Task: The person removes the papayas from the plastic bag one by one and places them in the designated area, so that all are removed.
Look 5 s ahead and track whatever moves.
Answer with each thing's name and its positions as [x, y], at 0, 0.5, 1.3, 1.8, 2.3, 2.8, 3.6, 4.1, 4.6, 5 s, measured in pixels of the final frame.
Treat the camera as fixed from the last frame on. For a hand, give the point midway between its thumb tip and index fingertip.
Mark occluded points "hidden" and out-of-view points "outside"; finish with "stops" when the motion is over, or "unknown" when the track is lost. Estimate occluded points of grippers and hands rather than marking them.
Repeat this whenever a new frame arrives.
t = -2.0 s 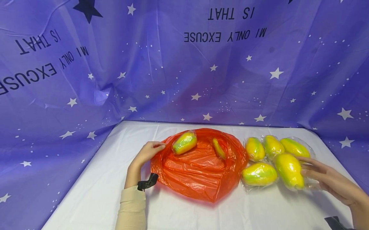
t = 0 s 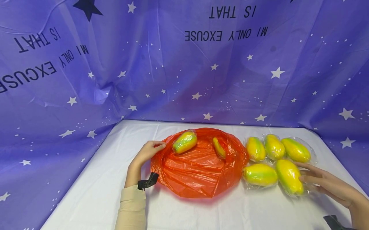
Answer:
right hand: [297, 172] [301, 171] [292, 154] [259, 147] [231, 141] [219, 139] [199, 138] [193, 136] [188, 136] [189, 138]

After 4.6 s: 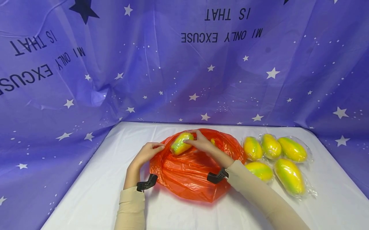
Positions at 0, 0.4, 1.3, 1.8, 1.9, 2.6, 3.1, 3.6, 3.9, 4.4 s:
wrapped yellow-green papaya: [182, 144] [181, 145] [182, 147] [184, 147] [185, 147] [191, 148] [204, 152] [211, 154] [216, 157] [224, 161]
right hand: [186, 137] [186, 138] [185, 140] [187, 140] [188, 140] [196, 141] [208, 144] [216, 147] [222, 150] [230, 154]

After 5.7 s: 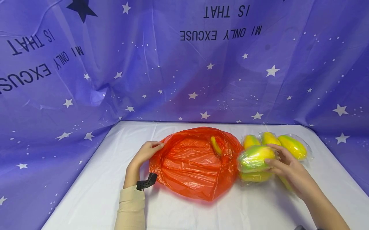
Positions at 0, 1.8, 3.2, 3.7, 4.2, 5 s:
wrapped yellow-green papaya: [257, 159] [318, 162] hidden hidden [319, 173] [320, 173]
right hand: [267, 154] [332, 163] unknown

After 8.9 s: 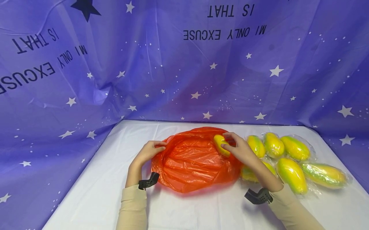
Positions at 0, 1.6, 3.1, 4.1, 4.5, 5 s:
wrapped yellow papaya: [222, 145] [223, 142] [226, 139] [252, 161] [258, 170] [261, 188]
right hand: [222, 140] [224, 142] [229, 137] [257, 157] [265, 165] [270, 180]

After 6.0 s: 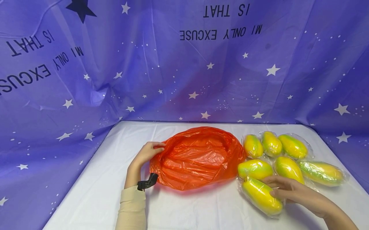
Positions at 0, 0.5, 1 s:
left hand: [163, 148] [164, 146] [163, 138]
right hand: [270, 187] [272, 182] [273, 170]

